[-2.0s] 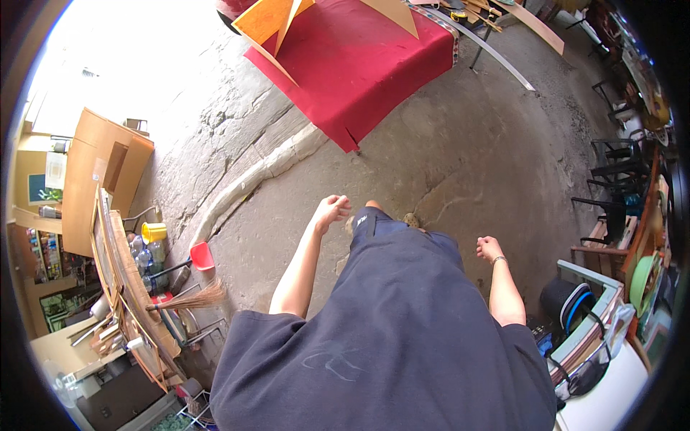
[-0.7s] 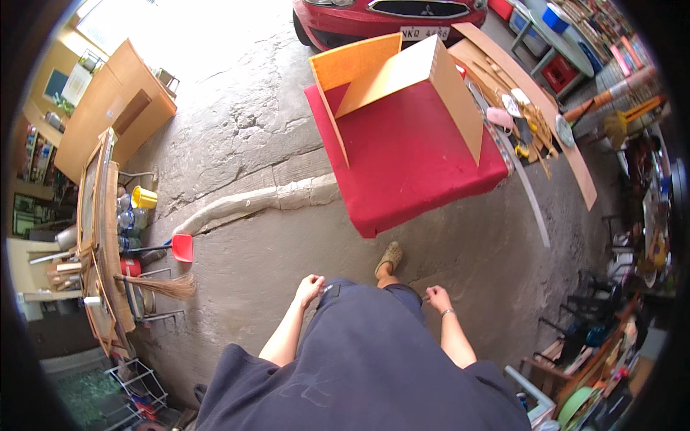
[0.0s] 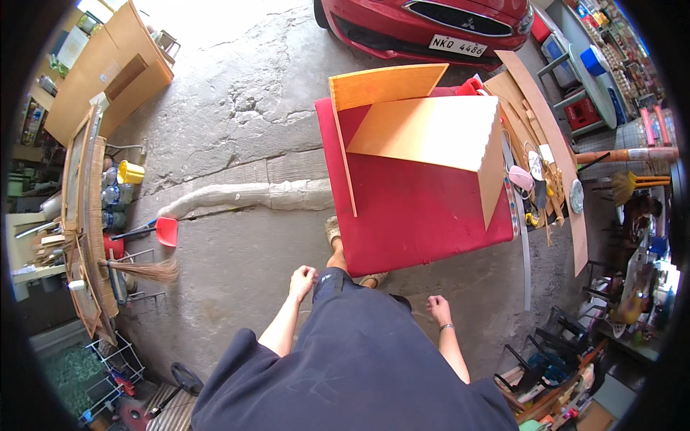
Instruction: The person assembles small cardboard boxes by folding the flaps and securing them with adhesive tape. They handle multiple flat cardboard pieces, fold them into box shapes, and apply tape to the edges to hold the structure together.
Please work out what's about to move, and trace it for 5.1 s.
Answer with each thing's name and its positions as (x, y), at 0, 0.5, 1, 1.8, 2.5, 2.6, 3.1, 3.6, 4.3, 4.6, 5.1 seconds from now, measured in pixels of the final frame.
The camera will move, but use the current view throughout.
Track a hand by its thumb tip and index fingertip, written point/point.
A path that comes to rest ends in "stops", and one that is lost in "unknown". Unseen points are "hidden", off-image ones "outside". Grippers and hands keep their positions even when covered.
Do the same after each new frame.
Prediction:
long tan cardboard panel: (426, 131) (426, 131) (426, 131) (434, 137) (472, 185) (454, 209) (412, 261) (419, 233) (407, 229) stops
short tan cardboard panel: (492, 167) (492, 167) (489, 168) (484, 171) (560, 224) (555, 225) (508, 185) (476, 146) stops
bunch of masking tape strips: hidden (496, 150) (496, 150) (456, 160) (520, 291) (514, 304) hidden hidden hidden hidden hidden
left hand: (313, 269)/(315, 271) (302, 217)/(305, 220) (277, 169)/(281, 165) (410, 164)/(414, 156) (439, 241)/(427, 201) (429, 253)/(419, 215) (434, 263)/(432, 256) (443, 226)/(436, 219) (429, 266)/(423, 266) (412, 291)/(410, 291) (542, 264)/(546, 240)
right hand: (429, 296)/(428, 300) (418, 293)/(417, 297) (467, 284)/(468, 295) (502, 150)/(500, 150) (578, 218)/(578, 212) (577, 224)/(576, 216) (532, 193)/(526, 188) (498, 157)/(493, 154) (502, 153)/(493, 146) (530, 161)/(531, 147) (495, 321)/(522, 259)

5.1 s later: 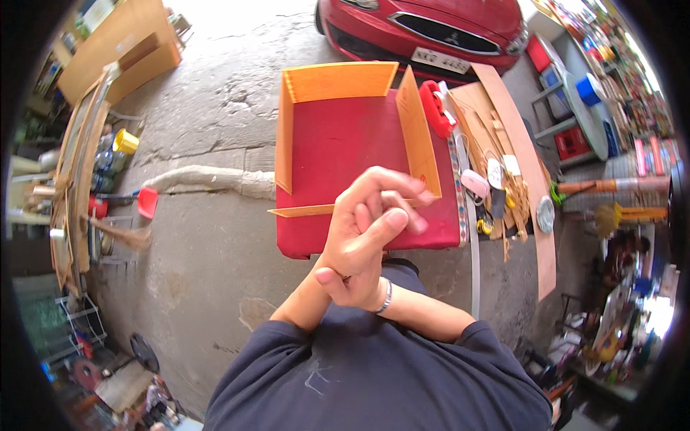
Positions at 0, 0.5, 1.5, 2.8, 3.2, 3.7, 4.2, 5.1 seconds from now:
bunch of masking tape strips: hidden hidden (428, 196) (425, 200) (417, 230) (439, 224) (424, 186) (416, 184)
left hand: (400, 213)/(414, 191) (351, 220)/(353, 233) (421, 178)/(412, 184) (426, 175)/(417, 184) (427, 173)/(417, 181) (441, 234)/(442, 212) (430, 189)/(425, 178) (427, 191)/(418, 190)
right hand: (342, 275)/(374, 206) (377, 266)/(380, 265) (432, 194)/(433, 189) (428, 198)/(434, 197) (420, 227)/(426, 224) (445, 228)/(450, 221) (440, 197)/(442, 192) (425, 195)/(427, 193)

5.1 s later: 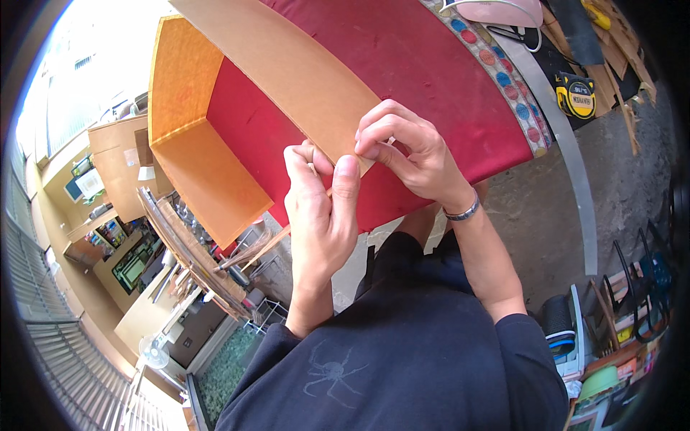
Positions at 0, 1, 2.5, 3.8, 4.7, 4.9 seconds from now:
bunch of masking tape strips: (313, 164) (279, 190) (312, 162) (285, 171) (301, 156) (301, 155)
left hand: (347, 159)/(326, 170) (338, 180)/(301, 189) (337, 151)/(323, 158) (298, 161)/(300, 169) (324, 142)/(316, 154) (323, 142)/(315, 155)
right hand: (365, 149)/(361, 147) (424, 209)/(425, 203) (373, 146)/(374, 144) (390, 136)/(386, 133) (387, 134)/(394, 143) (398, 167)/(407, 167)

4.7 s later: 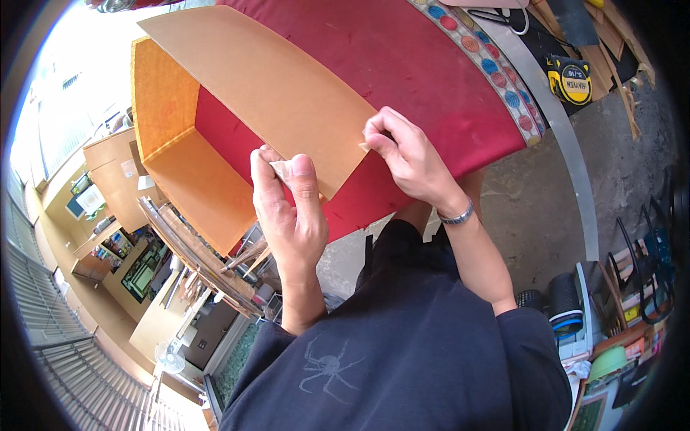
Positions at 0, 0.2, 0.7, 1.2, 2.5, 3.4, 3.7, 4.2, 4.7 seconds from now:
bunch of masking tape strips: (281, 169) (282, 168) (324, 278) (272, 178) (281, 170) (293, 173) (292, 170) stops
left hand: (301, 154)/(296, 166) (301, 154)/(295, 166) (357, 298)/(317, 256) (288, 172)/(294, 176) (302, 159)/(291, 169) (313, 159)/(301, 163) (314, 159)/(300, 160) (308, 155)/(300, 163) (308, 156)/(298, 162)
right hand: (371, 134)/(379, 142) (385, 167)/(395, 165) (405, 285)/(379, 264) (377, 126)/(375, 125) (408, 120)/(406, 117) (385, 123)/(386, 122) (384, 126)/(384, 124) (390, 122)/(391, 123) (415, 136)/(423, 135)

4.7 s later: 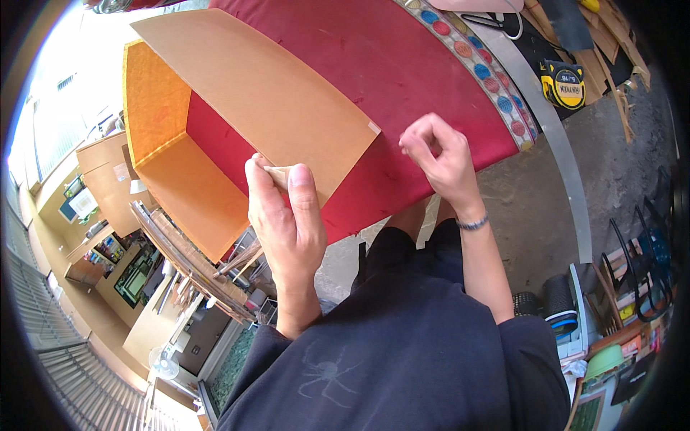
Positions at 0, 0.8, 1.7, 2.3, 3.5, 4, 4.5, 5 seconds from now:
bunch of masking tape strips: (278, 176) (283, 171) (284, 173) (287, 172) (290, 135) (257, 134) hidden hidden
left hand: (297, 165)/(287, 171) (304, 162)/(290, 170) (304, 162)/(289, 168) (311, 163)/(290, 162) (339, 146)/(286, 138) (343, 148)/(251, 130) (346, 143)/(239, 123) (333, 143)/(235, 134)
right hand: (405, 142)/(413, 141) (381, 118)/(381, 118) (377, 119)/(379, 116) (397, 165)/(394, 162) (377, 99)/(315, 55) (283, 151)/(233, 137) unknown

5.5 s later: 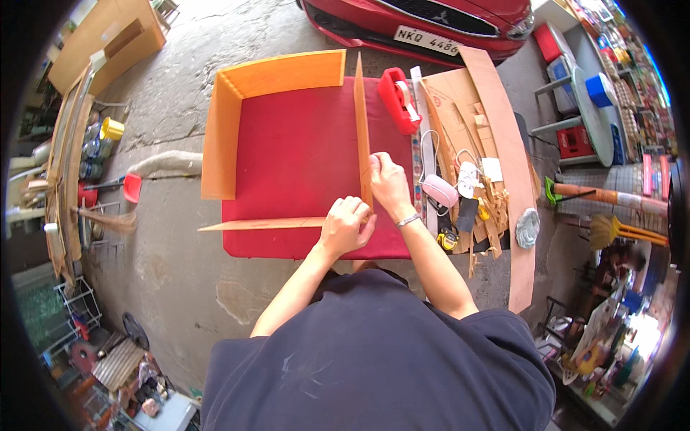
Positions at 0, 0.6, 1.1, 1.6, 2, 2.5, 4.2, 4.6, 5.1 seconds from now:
long tan cardboard panel: (289, 223) (286, 228) (302, 222) (312, 213) (306, 226) (288, 252) (257, 182) stops
short tan cardboard panel: (362, 131) (402, 143) (502, 142) stops
yellow-orange L-shaped taped panel pair: (230, 86) (230, 86) (230, 86) (230, 86) (230, 86) (230, 86) (238, 85) (232, 81) (290, 119)
left hand: (374, 216)/(367, 214) (373, 236)/(372, 231) (364, 232)/(365, 228) (348, 230)/(353, 225) (333, 252)/(343, 242) (359, 287)/(362, 283) (225, 137)/(222, 131) (211, 134)/(210, 130) (240, 187)/(235, 184)
right hand: (375, 157)/(378, 158) (439, 168)/(436, 167) (523, 173)/(518, 169) (509, 167)/(507, 166) (400, 184)/(395, 188) (318, 206)/(322, 208) (305, 71)/(304, 55) (301, 60)/(296, 59) (350, 181)/(345, 168)

